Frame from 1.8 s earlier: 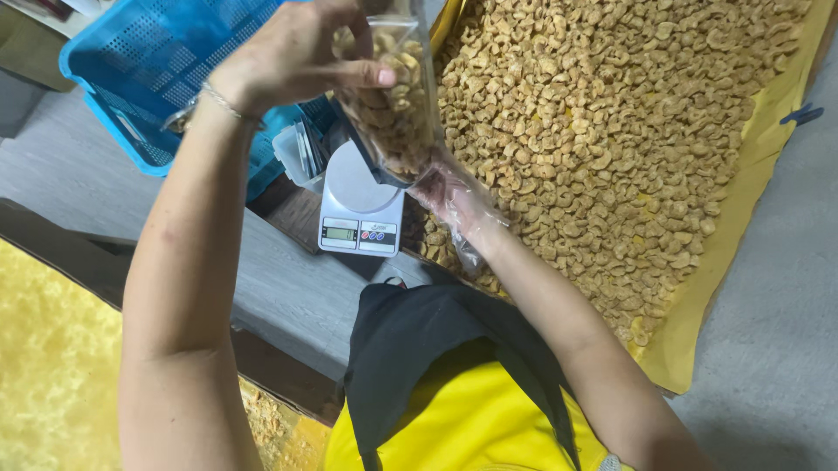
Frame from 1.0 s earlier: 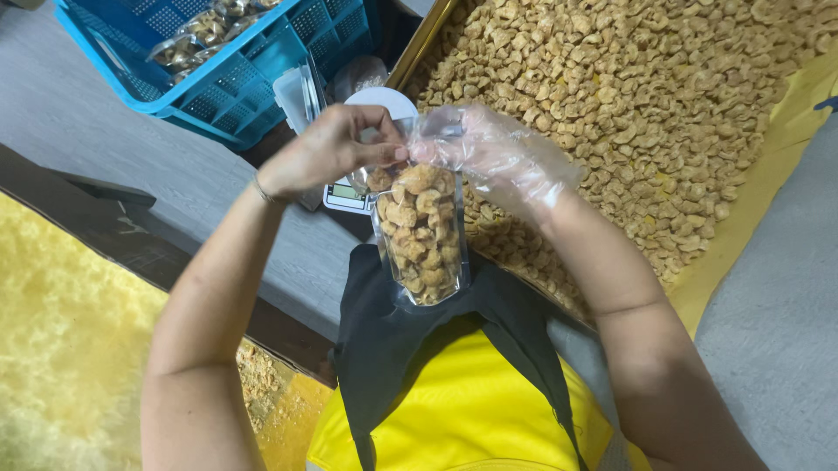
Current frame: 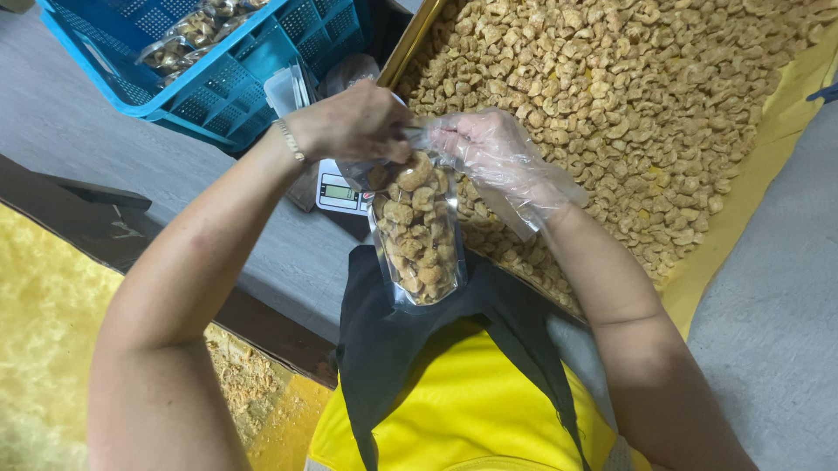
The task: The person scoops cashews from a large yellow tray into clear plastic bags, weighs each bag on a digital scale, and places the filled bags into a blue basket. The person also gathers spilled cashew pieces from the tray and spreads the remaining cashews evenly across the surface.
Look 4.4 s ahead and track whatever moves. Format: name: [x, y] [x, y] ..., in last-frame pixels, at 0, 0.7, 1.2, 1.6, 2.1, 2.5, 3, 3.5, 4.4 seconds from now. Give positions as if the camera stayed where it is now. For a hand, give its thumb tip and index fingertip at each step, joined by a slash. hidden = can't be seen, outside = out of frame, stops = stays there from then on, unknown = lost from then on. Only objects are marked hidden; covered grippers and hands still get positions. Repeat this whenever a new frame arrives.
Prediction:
clear pouch filled with cashews: [416, 220] [409, 226] outside outside outside outside outside outside hidden
white plastic bag of cashew crumbs: [351, 75] [351, 75] [351, 75] [351, 75] [351, 75] [351, 75] [368, 108] [348, 48] [223, 295]
left hand: [410, 152]/[409, 139] [386, 171]/[393, 181] outside outside outside [334, 5]/[333, 16] [363, 140]/[361, 134] [334, 15]/[347, 8] [180, 365]/[163, 356]
right hand: [435, 140]/[433, 141] [412, 147]/[408, 142] outside outside outside [395, 15]/[395, 18] [467, 84]/[467, 102] [419, 18]/[417, 15] [237, 231]/[225, 244]

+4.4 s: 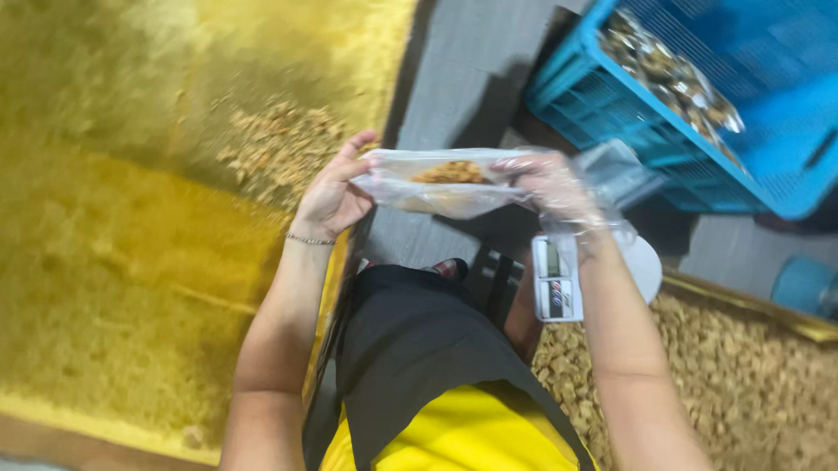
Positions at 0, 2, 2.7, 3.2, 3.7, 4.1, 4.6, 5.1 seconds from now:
white plastic bag of cashew crumbs: [445, 182] [84, 223] [84, 163] [196, 147] [208, 157] stops
pile of cashew crumbs: [278, 150] [278, 150] [278, 149] [310, 181] [299, 174] [308, 179] [294, 175] [291, 175]
yellow paper liner sheet: [196, 196] [196, 196] [196, 196] [196, 196] [196, 196] [196, 196] [245, 201] [251, 196]
left hand: [371, 161]/[375, 140] [61, 261]/[37, 258] [55, 190]/[32, 184] [157, 177]/[131, 167] [206, 226]/[189, 219] [280, 294]/[267, 300] [306, 340]/[296, 334] [277, 345]/[266, 336]

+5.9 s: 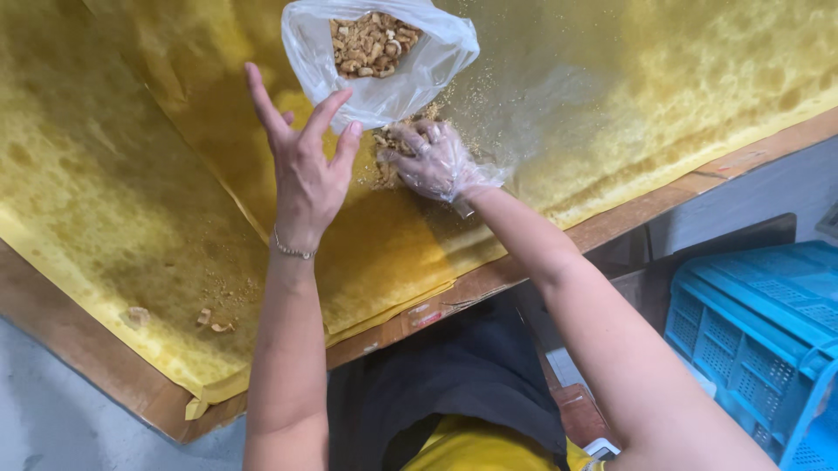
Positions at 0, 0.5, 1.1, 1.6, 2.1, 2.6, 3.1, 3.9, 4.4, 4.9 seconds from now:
white plastic bag of cashew crumbs: [377, 55] [391, 36] [382, 34] [374, 40] [383, 47] [373, 28] [370, 24] [366, 40] [365, 37] [367, 33]
pile of cashew crumbs: [401, 147] [407, 168] [413, 151] [377, 168] [400, 159] [399, 158] [372, 163] [383, 149] [389, 141] hidden
left hand: [355, 126]/[343, 92] [336, 127]/[305, 47] [329, 99]/[288, 7] [325, 118]/[285, 29] [340, 123]/[299, 43] [325, 86]/[274, 4] [317, 60]/outside [336, 110]/[287, 35] [315, 108]/[273, 26] [331, 123]/[290, 40]
right hand: [399, 175]/[385, 156] [366, 83]/[357, 60] [444, 212]/[438, 140] [370, 196]/[347, 177] [391, 144]/[369, 132] [408, 117]/[387, 108] [393, 179]/[370, 148] [369, 210]/[345, 195] [402, 160]/[388, 152] [400, 62]/[396, 58]

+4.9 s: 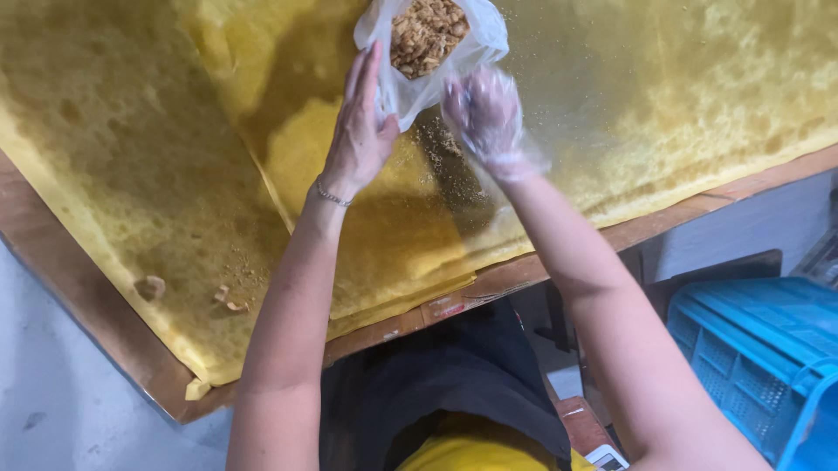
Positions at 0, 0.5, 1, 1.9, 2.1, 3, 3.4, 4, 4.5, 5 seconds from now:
yellow paper liner sheet: [426, 144] [426, 144] [426, 144] [426, 144] [426, 144] [426, 144] [433, 144] [444, 132] [471, 116] [474, 117]
small handful of large cashew pieces: [152, 287] [152, 287] [152, 287] [246, 279] [237, 242] [384, 222] stops
left hand: [389, 117]/[372, 39] [283, 147]/[274, 155] [146, 343]/[97, 325] [146, 353]/[104, 331] [160, 324]/[121, 298] [163, 315]/[120, 289] [222, 303]/[208, 289] [367, 307]/[360, 274] [241, 320]/[220, 288] [249, 317]/[223, 286]
right hand: [455, 72]/[450, 69] [376, 184]/[357, 183] [263, 302]/[201, 260] [249, 290]/[230, 292] [224, 256]/[213, 250] [250, 337]/[209, 334] [301, 251]/[293, 233] [318, 239]/[288, 195] [274, 148]/[271, 117] [339, 325]/[310, 288]

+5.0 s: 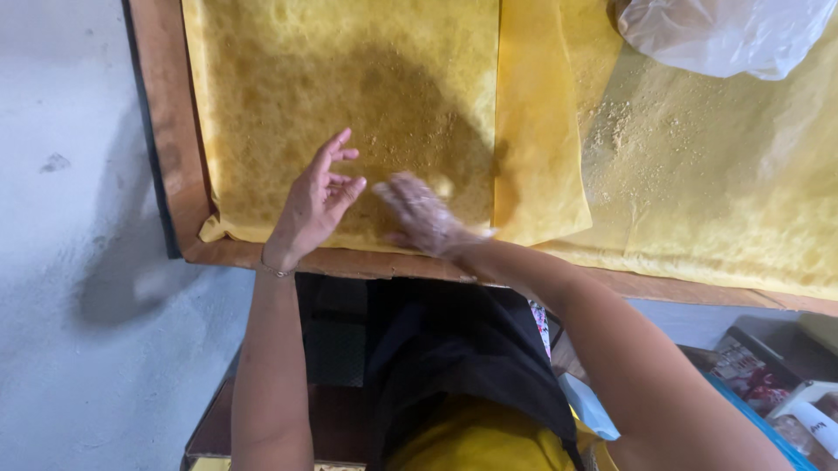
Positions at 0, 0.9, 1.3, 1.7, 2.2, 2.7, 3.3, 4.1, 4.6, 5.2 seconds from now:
white plastic bag of cashew crumbs: [723, 29] [723, 29] [723, 29] [723, 29] [723, 29] [711, 3] [675, 23] [709, 18] [740, 17] [615, 104]
yellow paper liner sheet: [628, 118] [628, 118] [628, 118] [628, 118] [628, 118] [628, 118] [592, 117] [657, 109] stops
small handful of large cashew pieces: [506, 161] [506, 161] [506, 161] [506, 161] [506, 161] [506, 161] [506, 161] [506, 161] [506, 161] [489, 172]
left hand: [362, 181]/[344, 130] [316, 180]/[297, 147] [335, 196]/[306, 167] [328, 198]/[301, 172] [420, 93]/[408, 54] [750, 27]/outside [449, 185]/[434, 187] [677, 13]/outside [646, 4]/outside [536, 68]/outside
right hand: [390, 238]/[382, 185] [407, 234]/[375, 211] [385, 216]/[361, 222] [376, 201]/[360, 194] [572, 68]/[576, 55] unknown

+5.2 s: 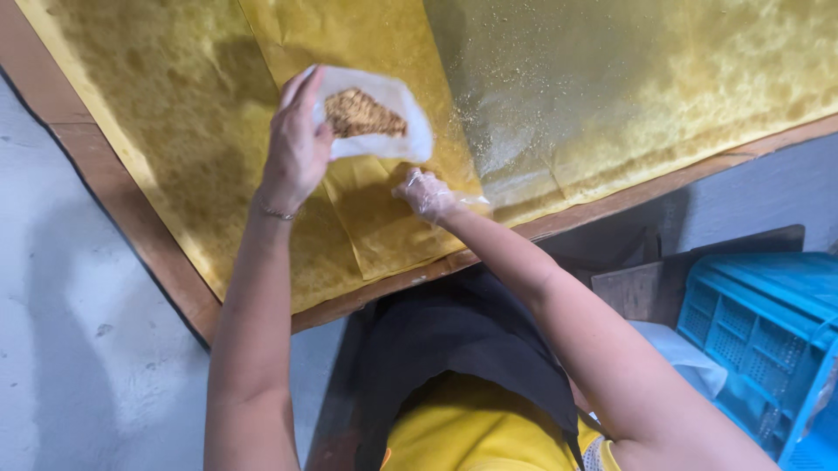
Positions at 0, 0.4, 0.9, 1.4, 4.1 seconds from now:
white plastic bag of cashew crumbs: [367, 115] [323, 167] [381, 202] hidden hidden
small handful of large cashew pieces: [409, 187] [424, 186] [686, 198] outside hidden
left hand: [320, 121]/[314, 63] [278, 199]/[269, 141] [679, 122]/[681, 121] outside outside
right hand: [410, 197]/[394, 194] [414, 193]/[414, 188] [706, 195]/[683, 176] outside outside

